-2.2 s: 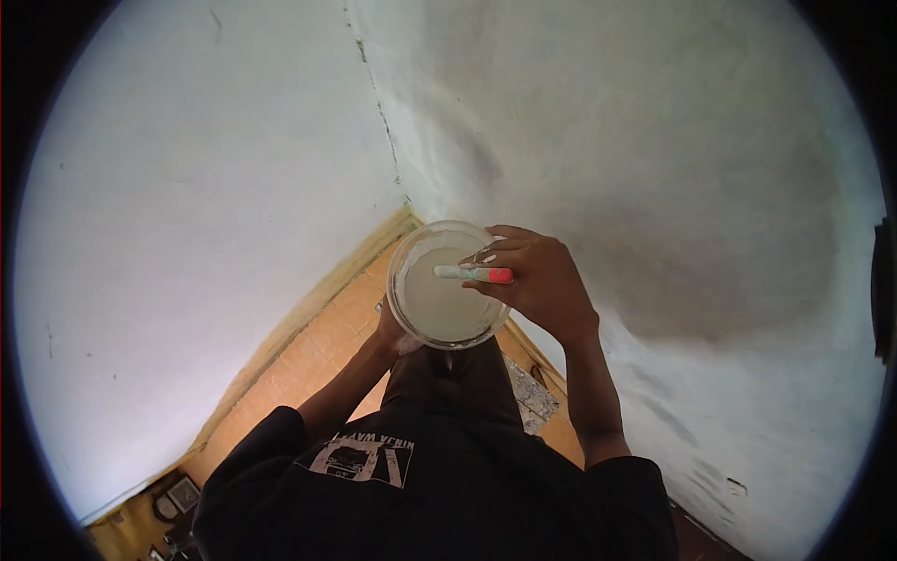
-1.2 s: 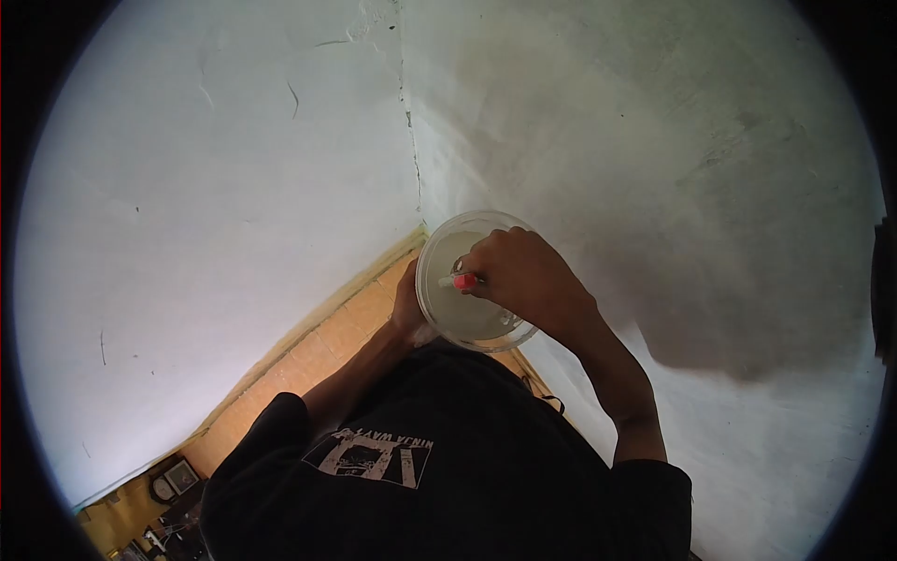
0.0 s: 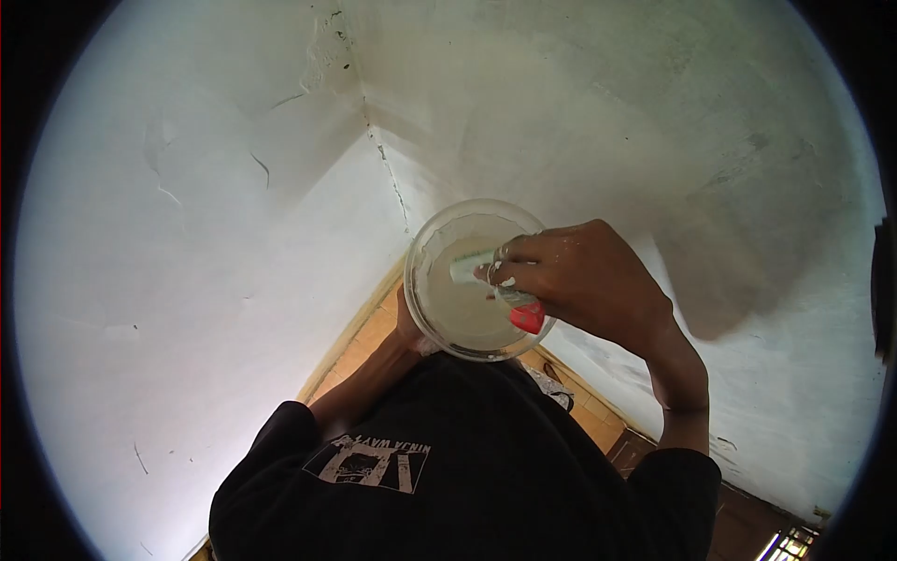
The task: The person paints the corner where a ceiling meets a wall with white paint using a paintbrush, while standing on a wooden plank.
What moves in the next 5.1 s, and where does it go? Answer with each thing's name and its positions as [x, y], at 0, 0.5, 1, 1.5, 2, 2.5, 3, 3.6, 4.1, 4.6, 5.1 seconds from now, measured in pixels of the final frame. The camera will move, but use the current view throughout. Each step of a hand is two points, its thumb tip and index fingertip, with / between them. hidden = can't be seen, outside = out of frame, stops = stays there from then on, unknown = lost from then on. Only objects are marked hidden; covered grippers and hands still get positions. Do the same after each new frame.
translucent plastic paint bucket: [478, 280] [489, 285] [509, 319] [532, 338] [537, 354] [533, 355] [525, 349] [503, 312] [448, 266] [431, 249] [427, 255]
green paintbrush with red-tipped handle: [496, 280] [490, 309] [507, 344] [561, 372] [570, 396] [543, 403] [529, 396] [597, 363] hidden hidden hidden
left hand: [421, 267]/[463, 259] [419, 273]/[469, 264] [434, 287]/[495, 290] [473, 322]/[509, 313] [481, 339]/[521, 330] [470, 333]/[507, 326] [459, 334]/[504, 326] [416, 311]/[471, 294] [336, 287]/[430, 247] [307, 268]/[423, 237] [306, 274]/[412, 250]
right hand: [519, 293]/[501, 279] [513, 318]/[496, 306] [526, 344]/[510, 327] [575, 387]/[561, 372] [583, 409]/[568, 400] [560, 411]/[540, 395] [550, 409]/[532, 385] [585, 389]/[597, 329] unknown

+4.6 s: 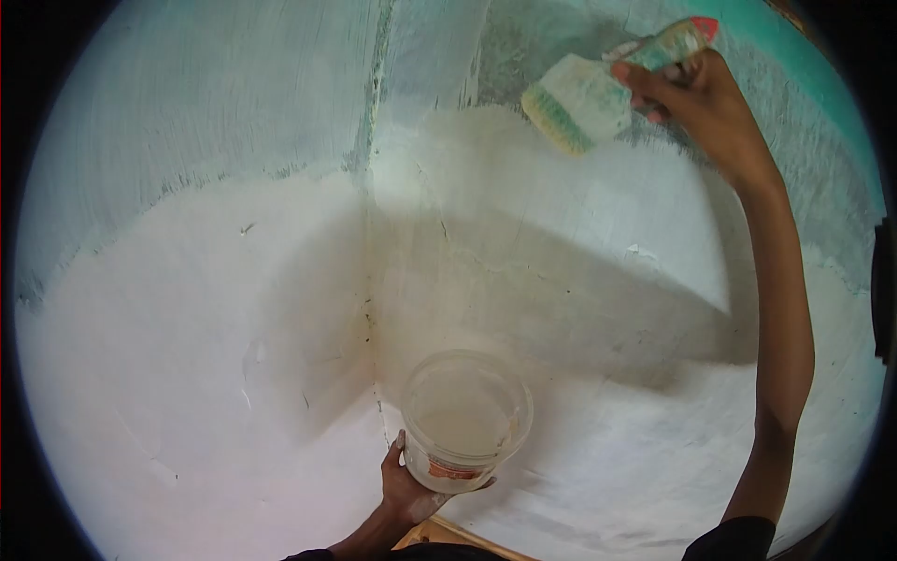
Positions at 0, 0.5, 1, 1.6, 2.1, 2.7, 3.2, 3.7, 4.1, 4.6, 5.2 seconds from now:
translucent plastic paint bucket: [462, 424] [459, 429] [453, 433] [446, 437] [448, 441] [452, 446] [450, 443] [455, 446] [456, 443] [460, 444] [461, 450]
green paintbrush with red-tipped handle: [619, 76] [486, 17] outside outside outside outside [489, 32] outside outside outside [475, 71]
right hand: [607, 76]/[628, 86] [476, 16]/[500, 19] outside outside outside outside [478, 38]/[505, 16] outside outside [518, 5]/outside outside

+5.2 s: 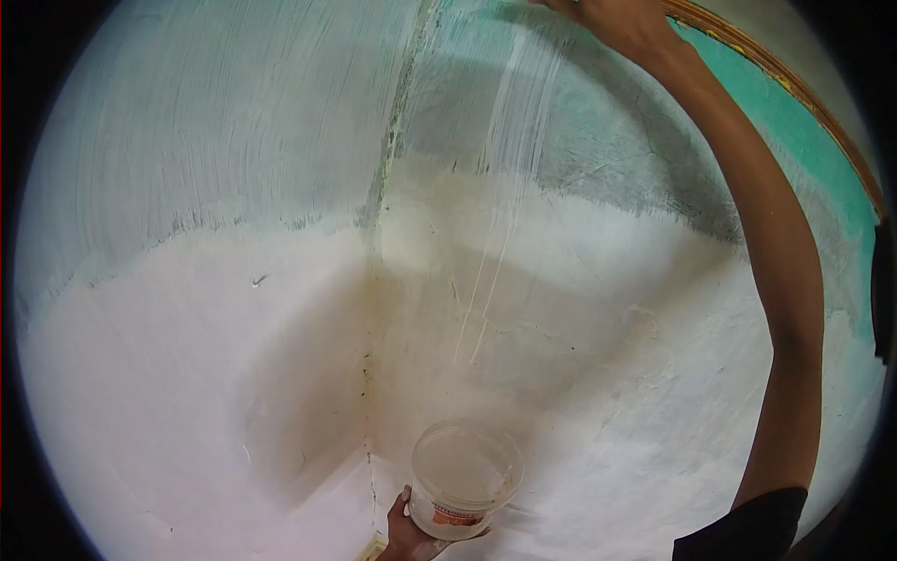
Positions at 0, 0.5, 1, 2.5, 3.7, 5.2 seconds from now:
green paintbrush with red-tipped handle: [502, 166] [487, 221] [541, 2] [507, 151] [534, 68] hidden
right hand: outside [501, 213]/[486, 195] [544, 12]/outside [518, 173]/[512, 153] [555, 66]/[525, 51] outside

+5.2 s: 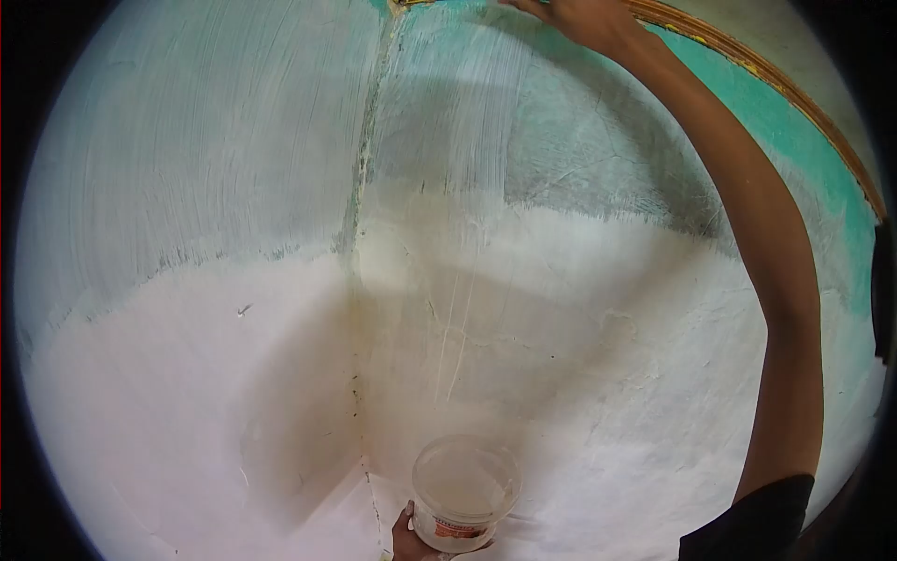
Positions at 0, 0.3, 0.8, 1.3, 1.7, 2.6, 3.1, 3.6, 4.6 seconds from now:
green paintbrush with red-tipped handle: hidden [479, 95] [478, 148] [476, 209] [473, 160] [429, 109] [420, 124] [401, 144] [467, 56]
right hand: [508, 1]/outside [500, 102]/[467, 88] [500, 12]/[515, 4] [498, 211]/[470, 196] [464, 183]/[484, 165] [421, 125]/[466, 116] [407, 139]/[443, 124] [400, 147]/[429, 128] [486, 64]/[472, 51]

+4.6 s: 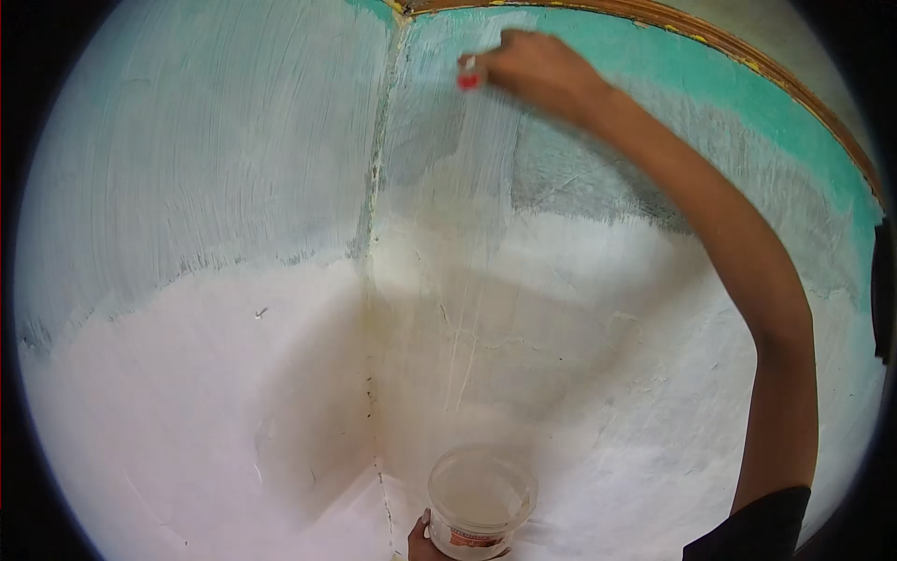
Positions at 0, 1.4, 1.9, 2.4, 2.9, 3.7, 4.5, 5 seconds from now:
translucent plastic paint bucket: [479, 503] [481, 501] [510, 529] [522, 552] [534, 546] [543, 552] [563, 537] [573, 532]
green paintbrush with red-tipped handle: [469, 70] [581, 315] [592, 479] [562, 531] [537, 544] [553, 554] [622, 527] [644, 509]
left hand: [422, 510]/[467, 510] [434, 508]/[475, 498] [460, 524]/[491, 517] [462, 541]/[490, 533] [472, 532]/[501, 527] [485, 542]/[510, 533] [522, 544]/[546, 532] [531, 541]/[556, 529]
right hand: [488, 78]/[474, 65] [572, 326]/[578, 305] [582, 493]/[588, 473] [573, 532]/[561, 526] [550, 543]/[536, 539] [562, 551]/[555, 549] [629, 527]/[621, 520] [643, 519]/[641, 507]

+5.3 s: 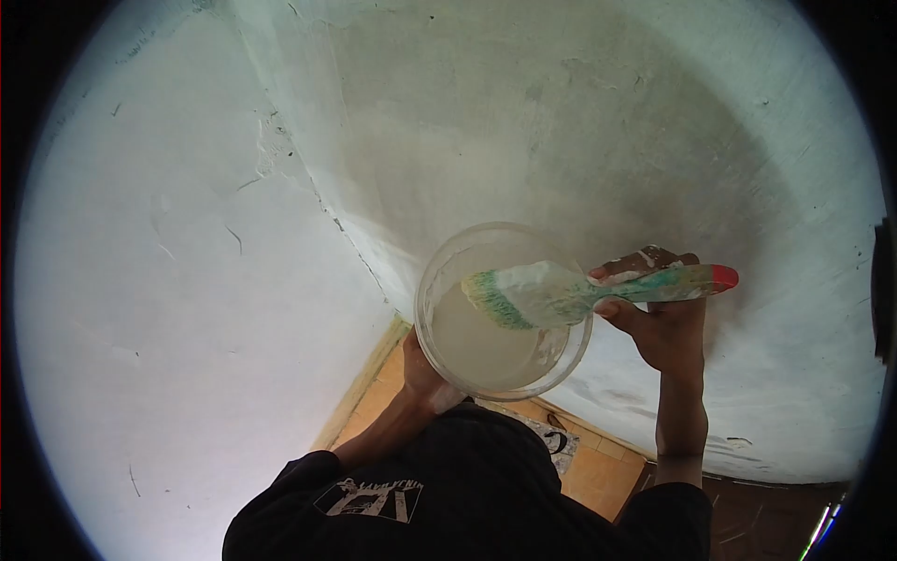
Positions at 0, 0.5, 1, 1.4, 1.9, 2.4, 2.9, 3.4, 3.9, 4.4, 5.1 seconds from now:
translucent plastic paint bucket: [500, 313] [477, 294] [444, 272] [413, 254] hidden hidden hidden hidden hidden hidden hidden
green paintbrush with red-tipped handle: [594, 290] [754, 106] hidden hidden hidden hidden hidden hidden hidden hidden hidden
left hand: [435, 317]/[471, 303] [411, 291]/[454, 278] [373, 269]/[434, 263] [342, 255]/[405, 259] unknown
right hand: [587, 308]/[606, 280] [752, 118]/[778, 79] unknown

